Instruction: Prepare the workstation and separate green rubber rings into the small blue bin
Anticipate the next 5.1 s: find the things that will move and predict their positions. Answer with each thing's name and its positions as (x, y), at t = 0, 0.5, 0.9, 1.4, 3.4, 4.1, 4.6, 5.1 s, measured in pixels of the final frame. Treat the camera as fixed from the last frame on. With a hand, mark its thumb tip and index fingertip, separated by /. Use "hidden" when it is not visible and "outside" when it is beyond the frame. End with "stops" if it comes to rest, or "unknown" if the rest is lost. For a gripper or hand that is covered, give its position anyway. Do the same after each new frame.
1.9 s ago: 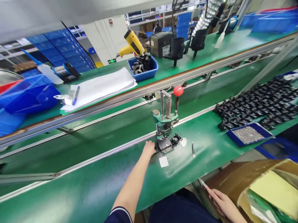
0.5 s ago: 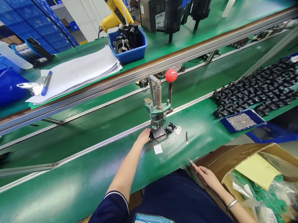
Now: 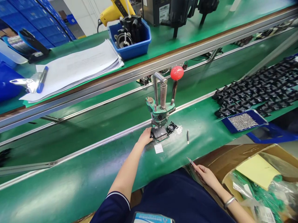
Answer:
small white paper square: (159, 149) (159, 149) (159, 149) (159, 149) (99, 31) hidden hidden hidden
left hand: (144, 138)/(145, 128) (146, 138)/(145, 130) (141, 131)/(140, 132) (142, 129)/(141, 132) (60, 25)/(64, 24) (102, 22)/(107, 15) (112, 138)/(113, 127) outside

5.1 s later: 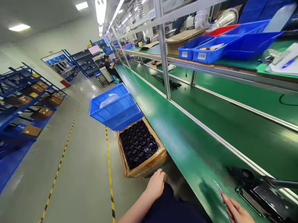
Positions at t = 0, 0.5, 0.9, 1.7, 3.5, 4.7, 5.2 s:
red utility knife: hidden (170, 166) (164, 150) (168, 153) (123, 179) (120, 190) (135, 185)
cardboard box of black round parts: (139, 146) (131, 142) (131, 140) (135, 140) (132, 144) stops
left hand: (153, 181)/(157, 173) (145, 160)/(147, 154) (150, 153)/(151, 153) (151, 156)/(153, 156) (118, 164)/(119, 157) (112, 165)/(115, 161) (120, 170)/(120, 170)

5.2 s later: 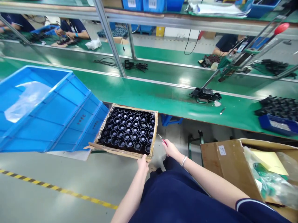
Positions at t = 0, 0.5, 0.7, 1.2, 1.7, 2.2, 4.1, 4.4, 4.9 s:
red utility knife: (163, 141) (164, 118) (161, 116) (160, 107) (144, 107) (150, 106) (116, 100) stops
cardboard box of black round parts: (128, 131) (126, 133) (126, 133) (127, 130) (129, 130) (129, 127) (127, 123) (126, 122) (128, 120)
left hand: (139, 153)/(138, 154) (128, 158)/(122, 159) (137, 145)/(132, 141) (149, 121)/(149, 118) (149, 120)/(149, 120) (149, 120)/(151, 120) (149, 119)/(148, 121) (108, 112)/(105, 110) (103, 110)/(105, 111)
right hand: (156, 142)/(155, 144) (157, 118)/(156, 121) (152, 112)/(152, 116) (154, 108)/(155, 112) (142, 112)/(141, 109) (150, 108)/(150, 110) (116, 107)/(115, 105) (116, 106)/(115, 105) (110, 101)/(113, 103)

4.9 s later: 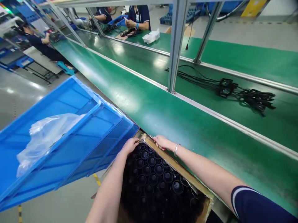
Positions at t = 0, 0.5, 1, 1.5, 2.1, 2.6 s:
red utility knife: (154, 140) (147, 144) (146, 142) (151, 136) (155, 132) (174, 138)
cardboard box of black round parts: (158, 183) (158, 184) (156, 185) (159, 184) (159, 181) (160, 191)
left hand: (131, 143)/(134, 142) (133, 144)/(134, 142) (131, 141)/(131, 140) (131, 141)/(131, 140) (131, 134)/(132, 138) (108, 182)/(105, 177)
right hand: (145, 136)/(147, 142) (141, 140)/(141, 147) (141, 141)/(142, 146) (146, 141)/(145, 138) (146, 138)/(149, 137) (164, 142)/(167, 149)

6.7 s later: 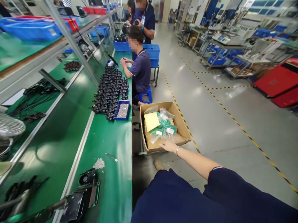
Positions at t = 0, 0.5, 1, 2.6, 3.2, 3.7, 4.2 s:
clear bag of green rubber rings: (162, 132) (164, 128) (165, 127) hidden hidden hidden hidden
second clear bag of green rubber rings: (164, 118) (164, 118) (164, 118) (164, 118) (163, 117) (161, 115) (158, 109)
right hand: (153, 145)/(155, 145) (154, 139)/(156, 128) (161, 129)/(160, 130) (134, 180)/(128, 184) (151, 119)/(152, 118) (150, 114)/(150, 115) (149, 114)/(151, 118)

